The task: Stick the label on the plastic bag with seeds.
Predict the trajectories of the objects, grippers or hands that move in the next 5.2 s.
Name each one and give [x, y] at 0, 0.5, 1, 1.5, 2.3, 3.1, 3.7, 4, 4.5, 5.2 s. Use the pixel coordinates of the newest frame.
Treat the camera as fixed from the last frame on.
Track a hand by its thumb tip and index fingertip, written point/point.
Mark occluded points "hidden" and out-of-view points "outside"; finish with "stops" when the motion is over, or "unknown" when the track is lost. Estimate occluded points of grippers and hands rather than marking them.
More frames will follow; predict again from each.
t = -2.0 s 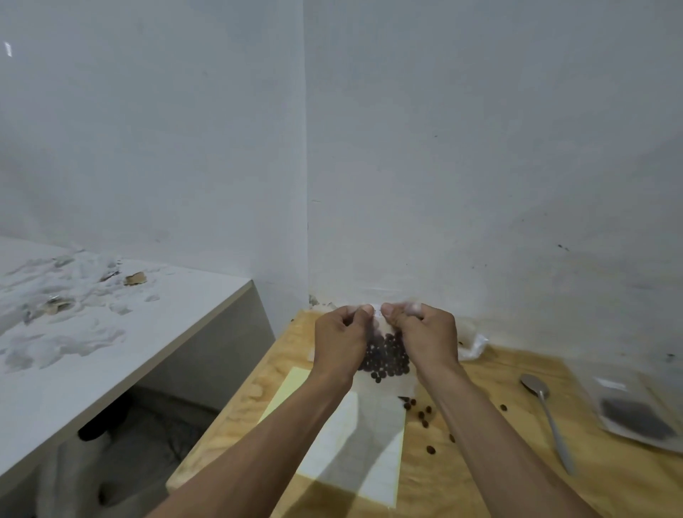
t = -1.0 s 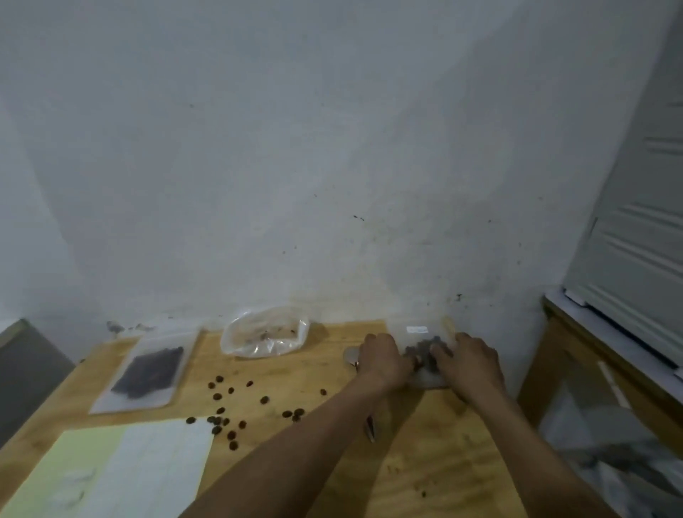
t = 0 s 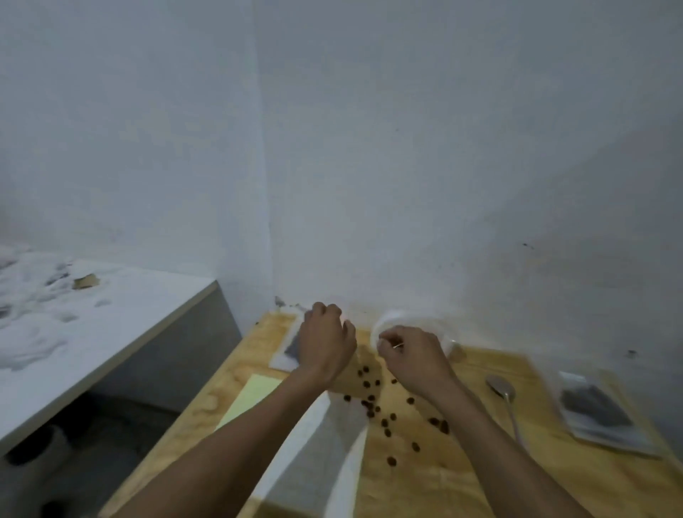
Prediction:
clear pouch of dark seeds: [292, 346] [312, 338] [240, 341] [230, 354] [287, 360] [322, 371] [374, 349] [473, 351] [573, 397] [572, 388]
small white label: hidden hidden [268, 411] [259, 399] [286, 320] [318, 330] [371, 317] [470, 319] [567, 372] hidden
left hand: [347, 318]/[339, 315] [292, 346]/[278, 335] [223, 330]/[224, 335] [205, 335]/[215, 341] [273, 317]/[277, 325] [304, 325]/[306, 350] [367, 363]/[358, 347] [473, 360]/[447, 342] [570, 389]/[534, 368] [459, 327]/[450, 320]
right hand: [383, 342]/[381, 351] [327, 351]/[324, 356] [272, 409]/[285, 420] [271, 397]/[283, 415] [287, 317]/[287, 318] [318, 324]/[322, 324] [376, 357]/[389, 350] [499, 351]/[512, 337] [621, 396]/[617, 400] [504, 335]/[503, 330]

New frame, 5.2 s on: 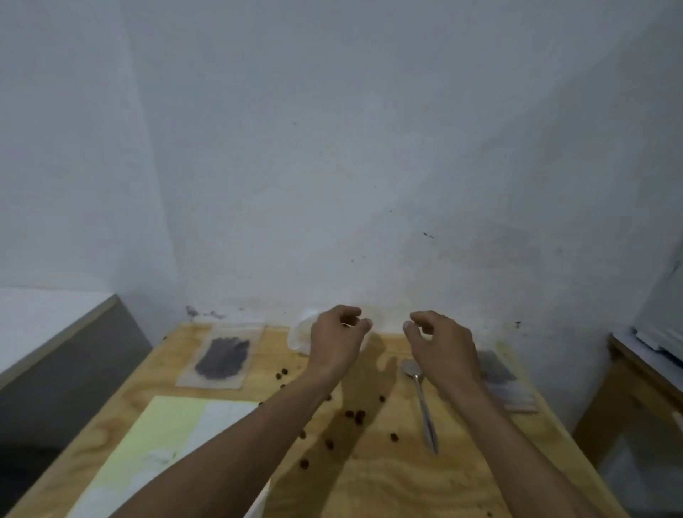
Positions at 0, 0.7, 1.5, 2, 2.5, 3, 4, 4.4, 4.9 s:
clear pouch of dark seeds: [222, 358] [223, 357] [129, 366] [115, 379] [174, 383] [189, 384] [252, 352] [362, 340] [486, 351]
small white label: [160, 457] [156, 458] [152, 459] [139, 448] [175, 337] [194, 341] [253, 319] [360, 305] [480, 321]
left hand: [368, 317]/[361, 312] [191, 376]/[185, 355] [111, 354]/[104, 362] [95, 352]/[93, 371] [156, 332]/[172, 344] [184, 337]/[188, 347] [247, 350]/[239, 359] [351, 346]/[346, 351] [473, 358]/[450, 342]
right hand: [407, 321]/[408, 316] [235, 363]/[252, 356] [171, 446]/[183, 456] [171, 441]/[173, 454] [180, 333]/[186, 332] [195, 331]/[231, 319] [256, 371]/[264, 353] [372, 342]/[379, 338] [501, 348]/[516, 335]

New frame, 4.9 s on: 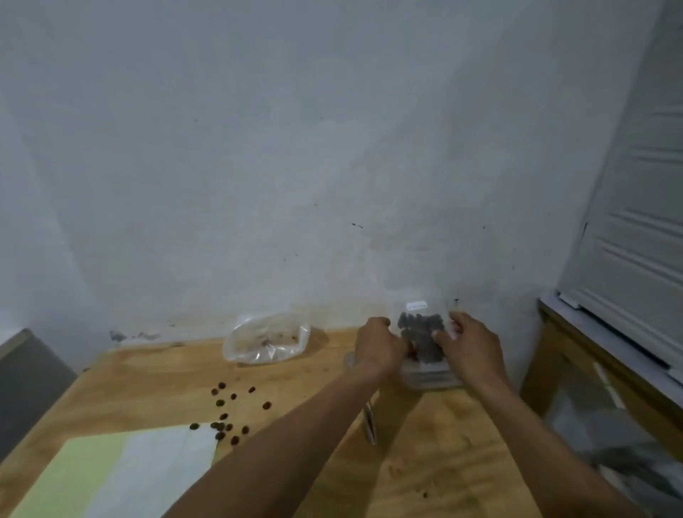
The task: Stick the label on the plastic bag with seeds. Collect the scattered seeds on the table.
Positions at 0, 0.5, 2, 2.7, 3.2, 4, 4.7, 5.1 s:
small white label: [416, 305] [417, 324] hidden hidden hidden hidden hidden hidden
handful of dark seeds: [278, 429] [278, 429] [278, 429] [264, 423] [258, 426] [332, 390] [354, 395] [353, 429]
handful of dark seeds: [221, 423] [221, 423] [221, 423] [221, 423] [215, 435] [238, 411] [278, 404] [277, 411]
left hand: [411, 342]/[391, 329] [417, 346]/[389, 331] [195, 409]/[194, 404] [175, 415]/[196, 419] [237, 442]/[234, 428] [256, 407]/[241, 432] [294, 400]/[293, 409] [295, 412]/[292, 411]
right hand: [436, 329]/[451, 314] [439, 337]/[445, 334] [243, 397]/[233, 389] [239, 424]/[242, 419] [238, 433]/[238, 425] [313, 392]/[317, 393] [338, 384]/[339, 394] [325, 444]/[327, 441]

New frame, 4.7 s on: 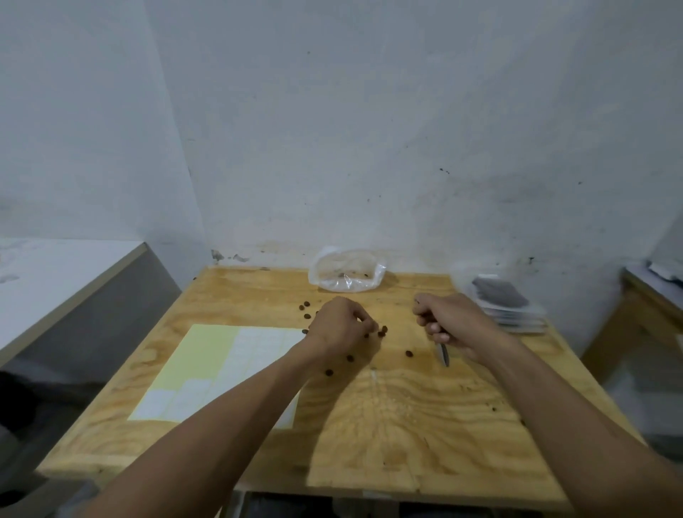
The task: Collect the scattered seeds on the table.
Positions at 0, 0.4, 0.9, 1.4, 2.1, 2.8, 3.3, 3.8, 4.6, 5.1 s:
handful of dark seeds: [432, 320] [429, 347] [406, 324] [428, 318] [374, 348] [370, 337] [350, 333] [341, 328] [346, 312] [345, 299]
handful of dark seeds: [355, 324] [354, 330] [344, 324] [363, 331] [307, 333] [310, 349] [273, 323] [294, 337] [276, 305] [285, 305]
left hand: [373, 321]/[371, 328] [373, 330]/[369, 330] [357, 313]/[366, 323] [380, 328]/[380, 328] [340, 327]/[326, 346] [327, 359]/[326, 363] [289, 303]/[286, 326] [317, 332]/[313, 331] [296, 287]/[291, 311] [295, 297]/[296, 303]
right hand: [417, 310]/[419, 318] [402, 356]/[405, 354] [388, 322]/[384, 318] [417, 307]/[415, 305] [343, 362]/[344, 349] [350, 332]/[352, 340] [329, 324]/[331, 337] [315, 329]/[318, 324] [323, 311]/[326, 305] [333, 283]/[324, 290]

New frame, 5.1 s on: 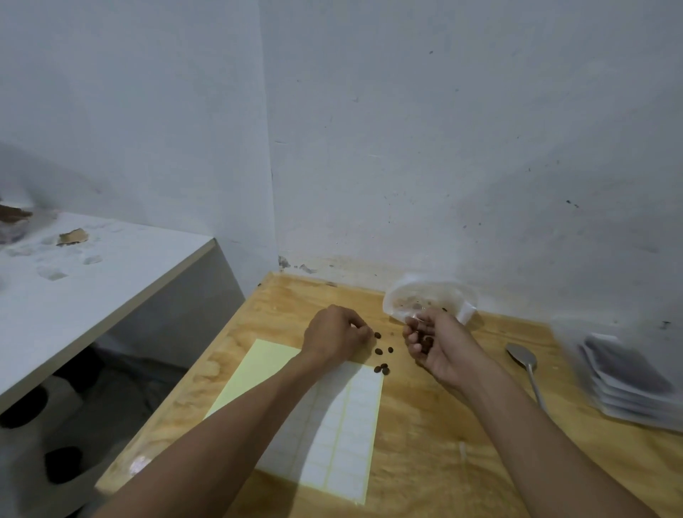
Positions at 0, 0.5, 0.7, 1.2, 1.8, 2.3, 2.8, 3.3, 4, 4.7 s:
handful of dark seeds: [426, 340] [398, 336] [418, 337] [412, 350] [415, 368] [435, 361] [405, 345] [449, 361] [477, 385] outside
handful of dark seeds: [353, 332] [335, 328] [349, 339] [359, 340] [334, 345] [354, 363] [354, 353] [351, 343] [368, 360] [456, 378]
left hand: [366, 326]/[366, 333] [355, 317]/[347, 337] [381, 329]/[372, 347] [377, 345]/[377, 348] [351, 327]/[339, 348] [384, 369]/[379, 361] [379, 357]/[375, 352] [360, 329]/[366, 337] [403, 369]/[389, 360] [457, 362]/[466, 371]
right hand: [415, 319]/[404, 326] [378, 330]/[380, 342] [415, 324]/[407, 324] [386, 351]/[388, 351] [384, 369]/[387, 369] [425, 347]/[415, 348] [380, 344]/[381, 345] [426, 341]/[422, 353] [454, 370]/[459, 374] [661, 457]/outside

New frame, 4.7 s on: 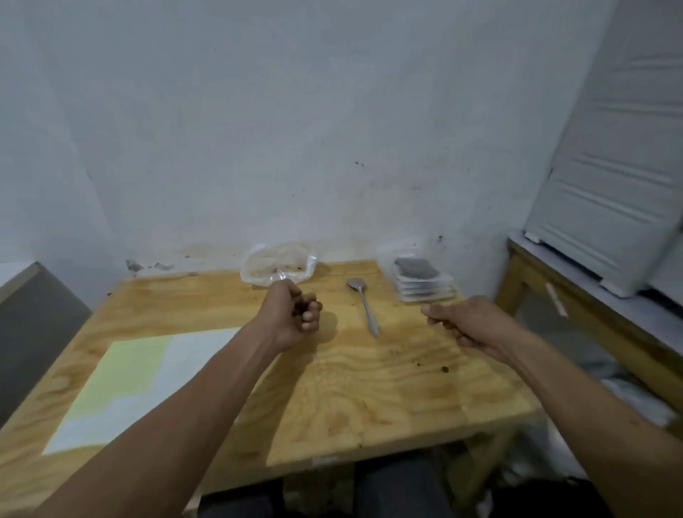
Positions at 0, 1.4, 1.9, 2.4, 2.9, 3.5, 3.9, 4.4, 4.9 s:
open clear plastic bag with rolled rim: [279, 264] [279, 264] [283, 266] [228, 250] [235, 255] [382, 250] [629, 325] outside outside
handful of dark seeds: [454, 324] [441, 311] [371, 292] [333, 277] [298, 272] [459, 246] outside outside hidden
handful of dark seeds: [301, 308] [246, 286] [234, 282] [163, 264] [168, 273] [312, 259] [521, 316] [583, 495] hidden
left hand: [301, 297]/[305, 299] [276, 257]/[270, 276] [264, 265]/[245, 264] [186, 247]/[185, 251] [190, 261]/[182, 277] [338, 253]/[329, 263] [556, 316]/[546, 329] [614, 486]/[609, 496] outside
right hand: [422, 309]/[439, 325] [425, 302]/[425, 312] [362, 282]/[366, 283] [321, 265]/[313, 273] [282, 249]/[277, 265] [429, 209]/[434, 250] [676, 394]/outside outside outside

